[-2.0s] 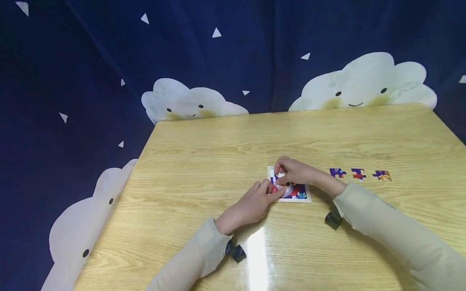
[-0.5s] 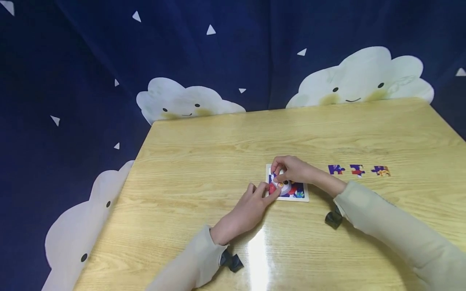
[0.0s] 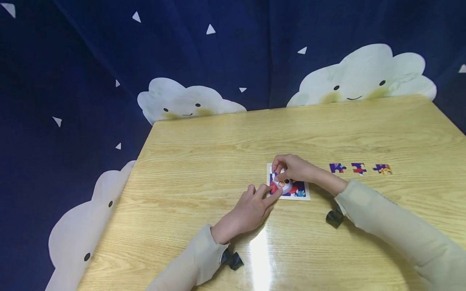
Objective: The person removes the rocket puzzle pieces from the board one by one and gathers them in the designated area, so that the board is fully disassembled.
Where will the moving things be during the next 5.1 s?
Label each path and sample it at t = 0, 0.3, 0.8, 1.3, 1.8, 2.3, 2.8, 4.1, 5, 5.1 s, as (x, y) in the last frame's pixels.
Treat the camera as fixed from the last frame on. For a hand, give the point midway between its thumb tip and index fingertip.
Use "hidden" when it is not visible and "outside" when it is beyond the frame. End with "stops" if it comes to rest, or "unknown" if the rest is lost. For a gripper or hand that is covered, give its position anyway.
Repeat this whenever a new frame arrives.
purple and white puzzle piece with a red tip: (275, 178) (275, 178) (275, 175) (280, 175) (304, 181) (326, 189) (345, 193) (344, 196) (344, 196) hidden
right hand: (276, 176) (275, 175) (276, 171) (282, 167) (305, 173) (327, 179) (346, 184) (337, 183) (290, 178) (290, 179)

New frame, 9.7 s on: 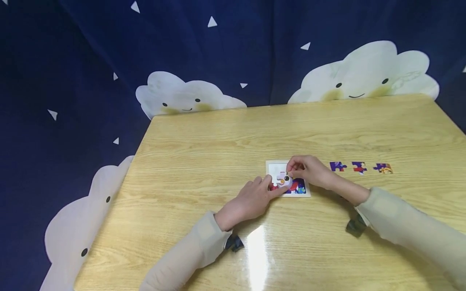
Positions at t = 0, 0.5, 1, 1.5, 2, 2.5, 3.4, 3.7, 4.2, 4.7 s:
white puzzle piece with a black dot: (285, 179) (284, 180) (290, 166) (289, 170) (300, 173) (329, 179) (368, 190) (367, 190) stops
right hand: (290, 173) (290, 175) (294, 159) (295, 164) (305, 167) (335, 174) (374, 184) (370, 184) (371, 185) (342, 177)

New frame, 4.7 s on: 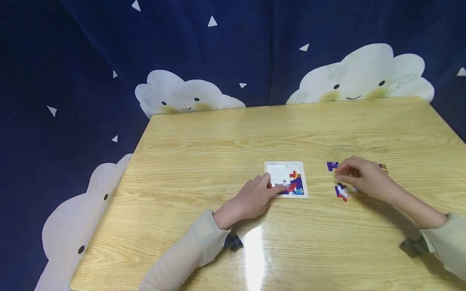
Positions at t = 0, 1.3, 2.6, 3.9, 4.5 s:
purple puzzle piece with a red and orange tab: (296, 178) (296, 177) (297, 177) (356, 182) (386, 191)
right hand: (339, 177) (296, 177) (300, 171) (358, 174) (386, 181)

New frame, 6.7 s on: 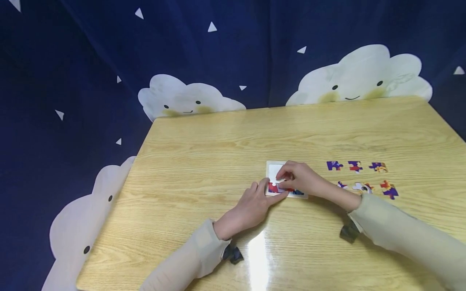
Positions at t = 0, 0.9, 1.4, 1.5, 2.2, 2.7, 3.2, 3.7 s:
red corner puzzle piece: (273, 188) (273, 188) (273, 187) (273, 187) (277, 183) (293, 182) (322, 192) (348, 208)
right hand: (281, 183) (278, 185) (278, 185) (279, 184) (282, 178) (298, 178) (328, 187) (354, 202)

